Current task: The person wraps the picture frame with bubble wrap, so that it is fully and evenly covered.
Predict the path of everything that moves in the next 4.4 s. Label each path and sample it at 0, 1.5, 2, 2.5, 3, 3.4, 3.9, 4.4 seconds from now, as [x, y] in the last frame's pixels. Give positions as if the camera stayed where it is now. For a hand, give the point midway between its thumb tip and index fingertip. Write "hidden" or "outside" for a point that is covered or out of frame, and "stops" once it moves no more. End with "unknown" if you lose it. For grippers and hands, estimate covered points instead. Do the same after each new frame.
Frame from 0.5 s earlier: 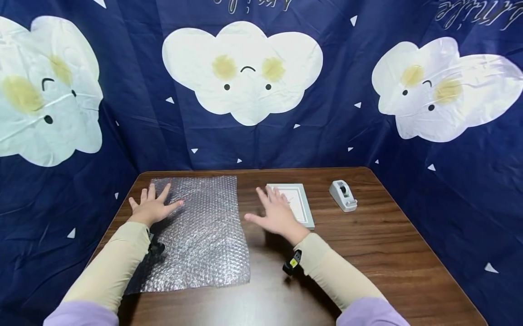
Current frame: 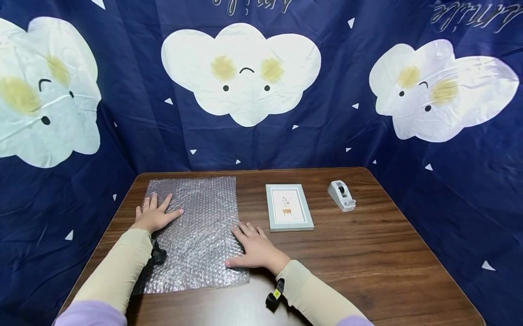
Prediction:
clear bubble wrap sheet: [191, 227] [190, 228] [188, 229] [182, 230] stops
left hand: [167, 203] [168, 203] [160, 210] [148, 222] [141, 235] [138, 237] [130, 234] [125, 233]
right hand: [222, 245] [219, 260] [231, 253] [239, 243] unknown

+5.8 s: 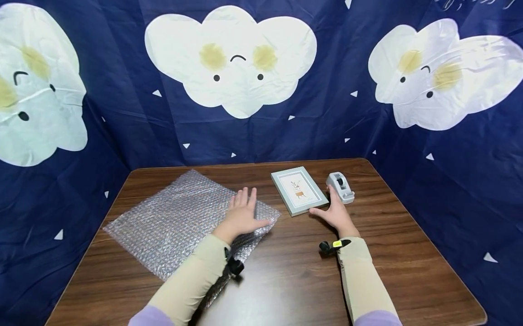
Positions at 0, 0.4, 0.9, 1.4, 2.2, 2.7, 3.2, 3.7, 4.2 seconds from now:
light blue picture frame: [299, 190] [299, 190] [299, 190] [299, 189] [299, 189] [297, 180] [278, 178] [254, 182] [226, 188]
left hand: [255, 204] [277, 204] [282, 202] [280, 200] [282, 200] [278, 192] [258, 189] [232, 195] [203, 203]
right hand: [313, 197] [312, 200] [310, 200] [312, 200] [309, 201] [305, 195] [285, 193] [261, 198] [233, 203]

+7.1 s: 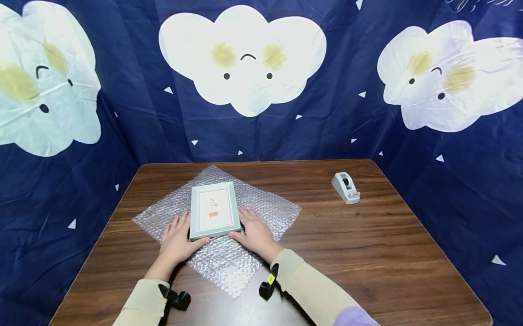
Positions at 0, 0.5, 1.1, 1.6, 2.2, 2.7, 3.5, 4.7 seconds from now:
clear bubble wrap sheet: [219, 220] [241, 218] [247, 217] [246, 218] [246, 218] [246, 216] [246, 211] [245, 208]
light blue picture frame: [214, 209] [238, 206] [246, 206] stops
left hand: [192, 225] [216, 222] [222, 222] [222, 222] [222, 223] [220, 218] [219, 209] [219, 210]
right hand: [225, 222] [249, 219] [263, 225] [277, 249] [270, 252] [268, 254] [260, 228] [253, 205]

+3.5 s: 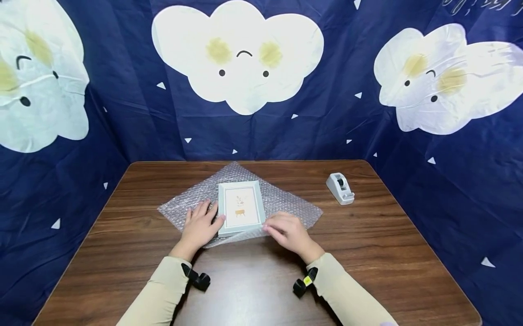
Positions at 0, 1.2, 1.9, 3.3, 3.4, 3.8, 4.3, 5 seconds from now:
left hand: [212, 209] [213, 211] [216, 207] [219, 219] stops
right hand: [256, 229] [247, 206] [249, 197] [255, 209] [255, 210] [254, 209] [254, 206] [249, 184]

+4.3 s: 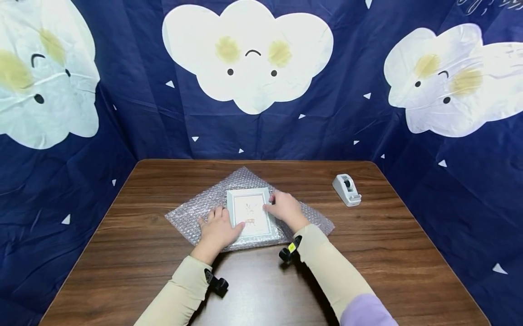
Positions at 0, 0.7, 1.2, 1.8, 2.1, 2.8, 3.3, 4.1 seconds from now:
right hand: [260, 205] [255, 184] [248, 179] [239, 175] [239, 186] [241, 210] [245, 216] [246, 214]

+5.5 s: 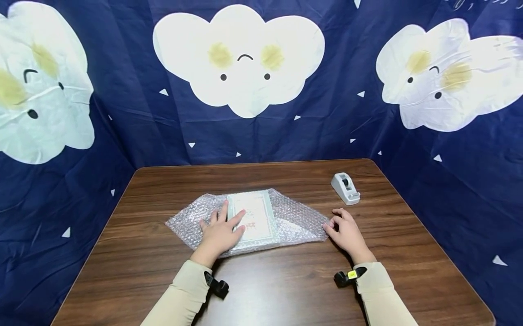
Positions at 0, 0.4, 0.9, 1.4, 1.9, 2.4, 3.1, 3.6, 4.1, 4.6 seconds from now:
clear bubble wrap sheet: [249, 221] [249, 220] [250, 220] [247, 219] [243, 220] [241, 221] stops
right hand: [323, 229] [328, 221] [326, 208] [300, 196] [263, 202] [236, 214] [230, 222] [233, 217] stops

